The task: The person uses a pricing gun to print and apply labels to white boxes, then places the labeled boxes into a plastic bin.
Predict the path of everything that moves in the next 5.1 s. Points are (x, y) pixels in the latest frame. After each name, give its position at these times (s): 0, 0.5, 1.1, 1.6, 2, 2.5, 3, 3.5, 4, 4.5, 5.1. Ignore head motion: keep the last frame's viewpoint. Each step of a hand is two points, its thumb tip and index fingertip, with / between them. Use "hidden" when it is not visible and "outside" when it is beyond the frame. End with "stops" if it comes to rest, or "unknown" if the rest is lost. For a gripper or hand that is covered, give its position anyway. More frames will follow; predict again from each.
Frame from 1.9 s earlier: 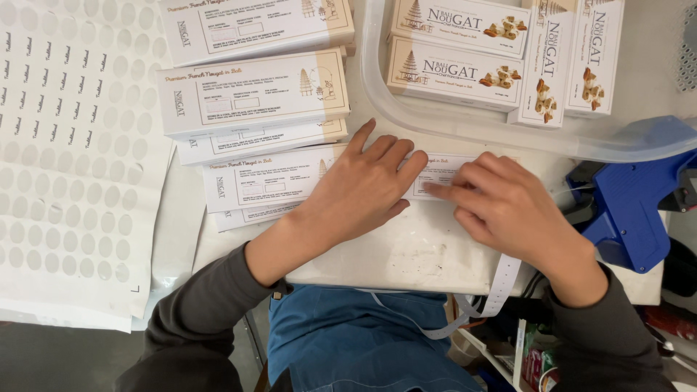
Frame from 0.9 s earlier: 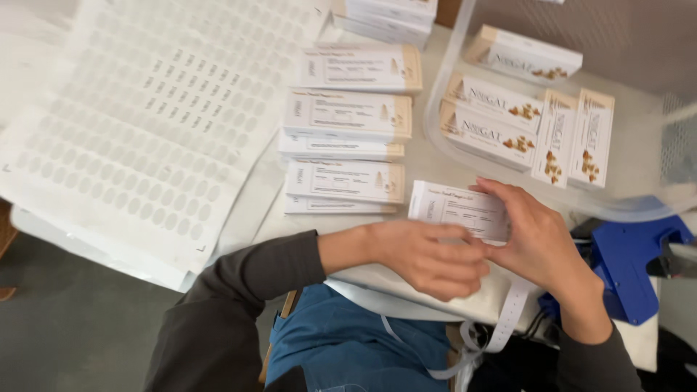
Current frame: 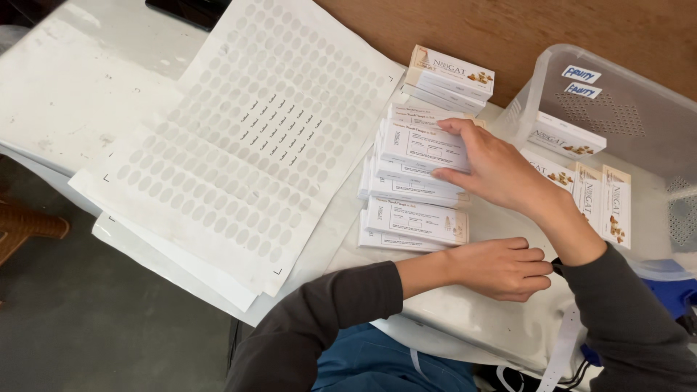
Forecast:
white nougat box: (558, 136) (558, 136) (582, 135) (567, 137) (600, 127) (631, 282) (552, 276) (539, 270) (534, 261) (536, 261) (531, 257)
left hand: (539, 285)/(535, 278) (542, 278)/(534, 269) (542, 136)/(566, 114) (542, 125)/(546, 119) (566, 111)/(577, 108) (631, 274)/(660, 259) (555, 305)/(531, 240) (492, 279)/(508, 249) (501, 265)/(523, 251) (534, 275)/(564, 264) (630, 317)/(621, 278)
right hand: (442, 174)/(443, 124) (575, 156)/(575, 112) (624, 164)/(636, 129) (595, 154)/(604, 137) (651, 151)/(665, 137) (642, 290)/(673, 274) (513, 283)/(536, 250) (573, 303)/(594, 271) (540, 286)/(563, 261) (686, 352)/(677, 343) (647, 341)/(622, 343)

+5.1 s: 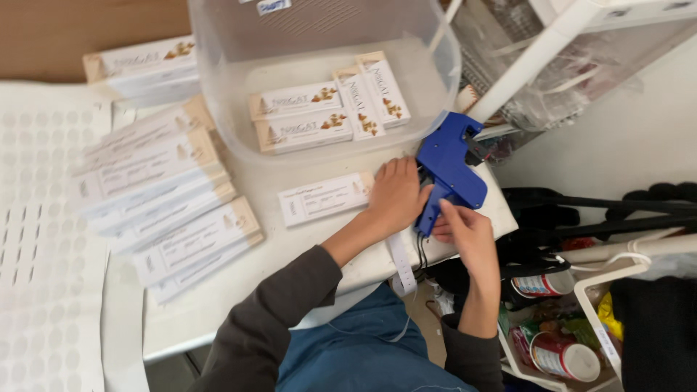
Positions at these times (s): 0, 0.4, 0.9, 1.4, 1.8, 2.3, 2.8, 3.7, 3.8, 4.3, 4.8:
blue pricing gun: (449, 163) (463, 159) (471, 154) (528, 145) (511, 110) (489, 33) (504, 38) (497, 45) (496, 52) (481, 58) (480, 60)
left hand: (432, 187)/(412, 159) (442, 177)/(433, 172) (452, 204)/(443, 188) (453, 214)/(441, 208) (449, 191)/(439, 180) (413, 124)/(448, 132) (413, 129)/(445, 137) (402, 132)/(439, 145) (414, 141)/(437, 151) (411, 136)/(426, 154) (412, 136)/(425, 155)
right hand: (445, 202)/(438, 212) (440, 194)/(442, 200) (459, 187)/(450, 196) (474, 201)/(471, 182) (469, 166)/(452, 159) (442, 105)/(420, 115) (452, 119)/(430, 130) (448, 120)/(428, 123) (446, 116)/(435, 131) (435, 125)/(430, 137) (434, 124)/(428, 136)

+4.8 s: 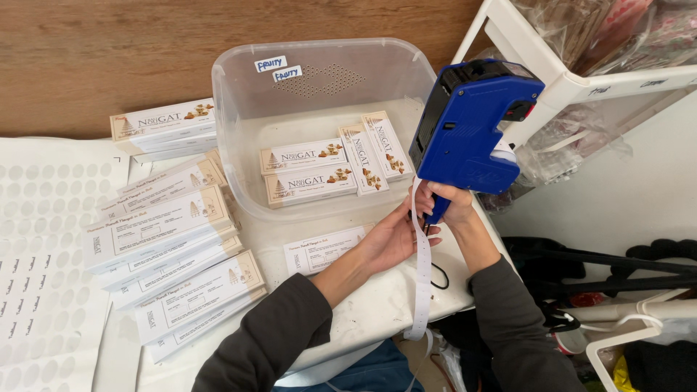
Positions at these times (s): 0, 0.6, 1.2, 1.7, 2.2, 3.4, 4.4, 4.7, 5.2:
blue pricing gun: (470, 128) (471, 126) (482, 133) (416, 163) (412, 166) (469, 227) (452, 227) stops
small white label: hidden hidden hidden hidden hidden hidden (347, 299) (345, 303) (343, 279)
left hand: (408, 194)/(422, 213) (409, 194)/(424, 212) (383, 171)/(387, 145) (365, 159)/(360, 141) (359, 153)/(359, 153) (363, 239)/(357, 243) (340, 298)/(319, 273) (339, 303)/(313, 268) (323, 261)/(298, 233)
right hand: (430, 184)/(424, 194) (431, 183)/(424, 193) (453, 214)/(439, 214) (412, 237)/(386, 224) (410, 234)/(372, 190) (464, 243)/(450, 253) (360, 281)/(348, 290) (350, 291)/(347, 293) (352, 268)/(349, 271)

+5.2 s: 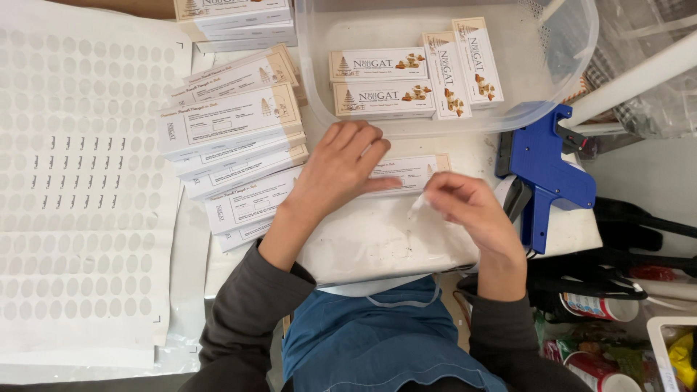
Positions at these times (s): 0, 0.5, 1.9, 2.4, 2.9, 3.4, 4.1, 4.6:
small white label: (417, 206) (409, 163) (382, 182) stops
left hand: (404, 183)/(382, 147) (396, 162)/(398, 166) (357, 178)/(359, 172) (363, 200)/(369, 180) (363, 199)/(371, 185) (366, 201)/(373, 187) (368, 200)/(373, 186) (361, 203)/(363, 152)
right hand: (429, 196)/(425, 198) (422, 168)/(413, 165) (392, 179)/(389, 182) (392, 180)/(390, 181) (393, 180)/(391, 183) (390, 180)/(390, 182) (400, 172)/(397, 174) (390, 215)/(387, 176)

